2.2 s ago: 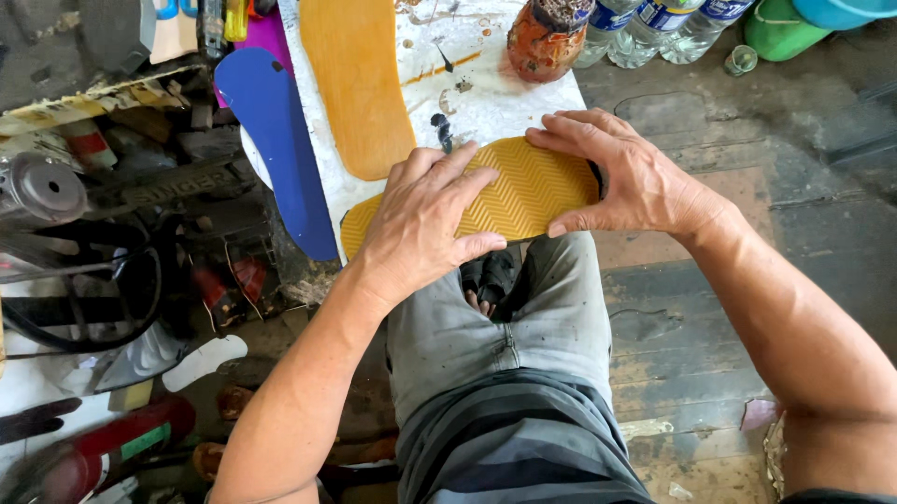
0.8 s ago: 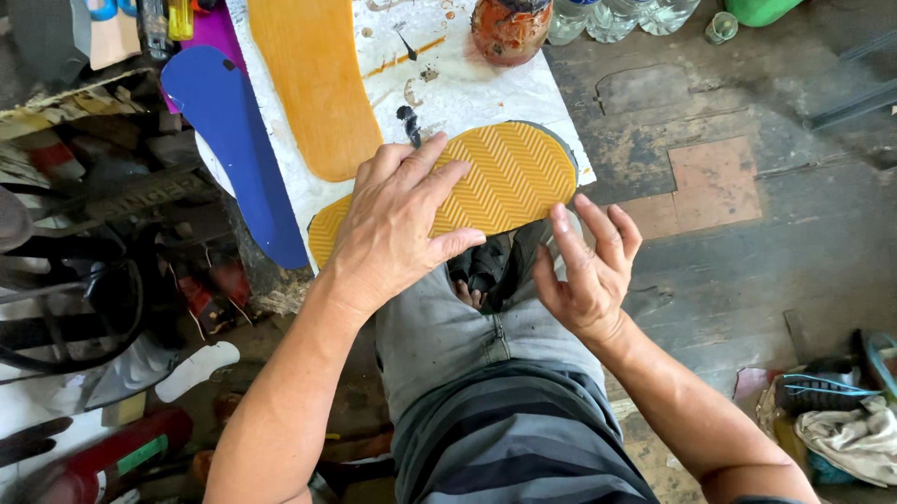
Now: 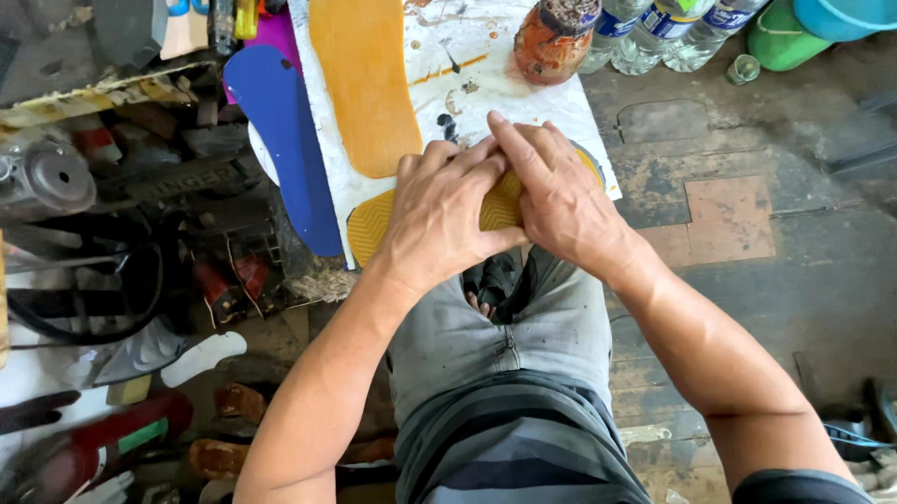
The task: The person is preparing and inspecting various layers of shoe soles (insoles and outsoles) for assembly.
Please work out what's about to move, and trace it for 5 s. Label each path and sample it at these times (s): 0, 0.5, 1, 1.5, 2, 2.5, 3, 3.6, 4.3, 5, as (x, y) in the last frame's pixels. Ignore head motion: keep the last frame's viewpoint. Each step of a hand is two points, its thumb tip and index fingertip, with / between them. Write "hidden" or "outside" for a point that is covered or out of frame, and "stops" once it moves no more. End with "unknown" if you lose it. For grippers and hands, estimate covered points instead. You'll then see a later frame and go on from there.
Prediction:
yellow-treaded sole with gray foam layer: (476, 199) (478, 197) (476, 202) (468, 204) (466, 205) (472, 202) (491, 195) (485, 198) (556, 205) (504, 267)
left hand: (534, 239)/(504, 169) (498, 242)/(466, 184) (440, 260)/(417, 196) (390, 275)/(356, 217) (362, 253)/(357, 238) (387, 221)/(369, 197) (461, 258)/(417, 174) (510, 250)/(459, 158) (516, 295)/(512, 185) (501, 304)/(490, 276)
right hand: (516, 178)/(494, 123) (537, 179)/(497, 116) (537, 175)/(501, 116) (537, 177)/(501, 117) (538, 181)/(497, 120) (534, 181)/(497, 120) (535, 188)/(497, 121) (539, 192)/(501, 121) (657, 226)/(639, 140) (615, 285)/(610, 179)

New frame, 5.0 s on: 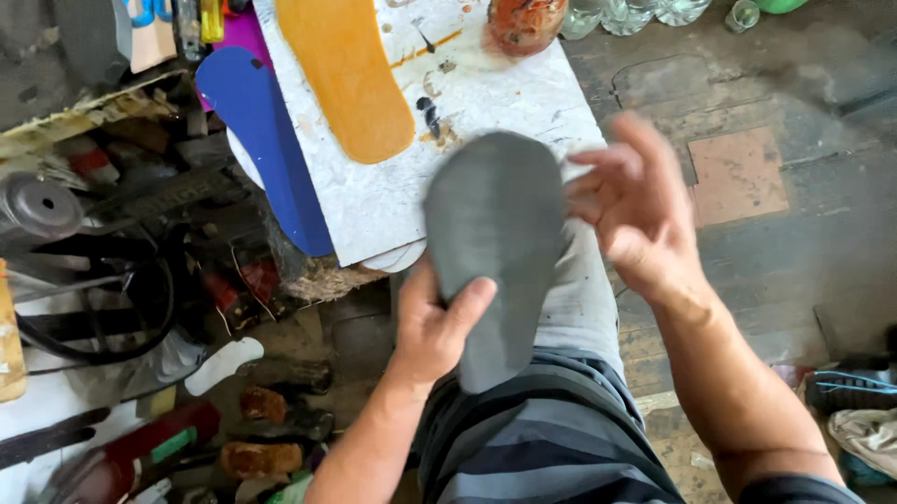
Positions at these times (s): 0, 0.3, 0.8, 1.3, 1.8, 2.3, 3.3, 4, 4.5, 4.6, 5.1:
yellow-treaded sole with gray foam layer: (495, 252) (442, 281) (486, 385) (491, 411) (463, 380) (475, 393) (454, 295) (453, 304) (468, 328) (473, 326) (499, 311)
left hand: (495, 289)/(481, 262) (413, 292)/(352, 247) (409, 391)/(412, 361) (423, 399)/(404, 383) (399, 369)/(376, 362) (413, 360)/(395, 347) (324, 328)/(349, 308) (309, 333)/(358, 315) (362, 367)/(362, 311) (370, 367)/(364, 307) (427, 390)/(422, 357)
right hand: (606, 260)/(594, 150) (531, 341)/(524, 304) (564, 400)/(541, 374) (560, 476)/(582, 458) (524, 439)/(524, 430) (510, 444)/(502, 425) (547, 240)/(523, 231) (554, 225)/(516, 234) (564, 273)/(533, 249) (574, 273)/(540, 246) (580, 293)/(583, 247)

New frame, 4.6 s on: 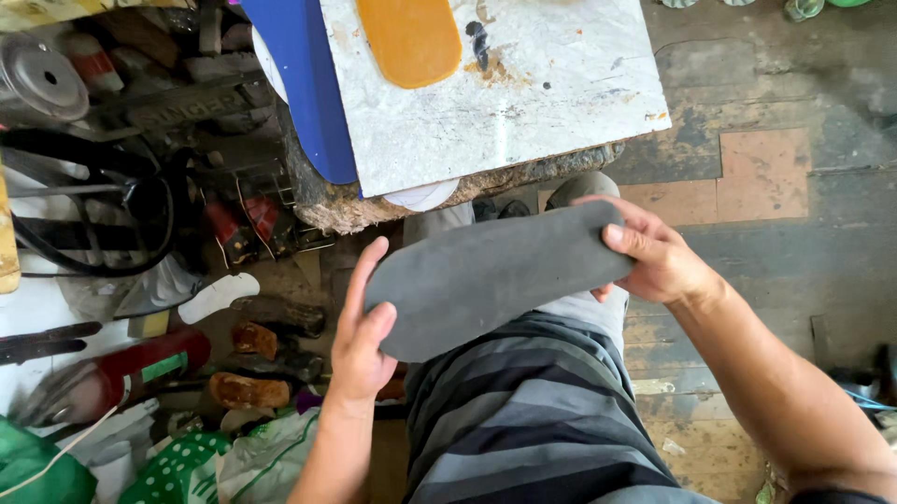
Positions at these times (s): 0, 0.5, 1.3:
yellow-treaded sole with gray foam layer: (491, 277) (524, 263) (517, 260)
left hand: (380, 303)/(380, 242) (440, 331)/(439, 298) (463, 318)/(456, 285)
right hand: (604, 236)/(572, 204) (608, 257)/(619, 210) (598, 257)/(614, 216)

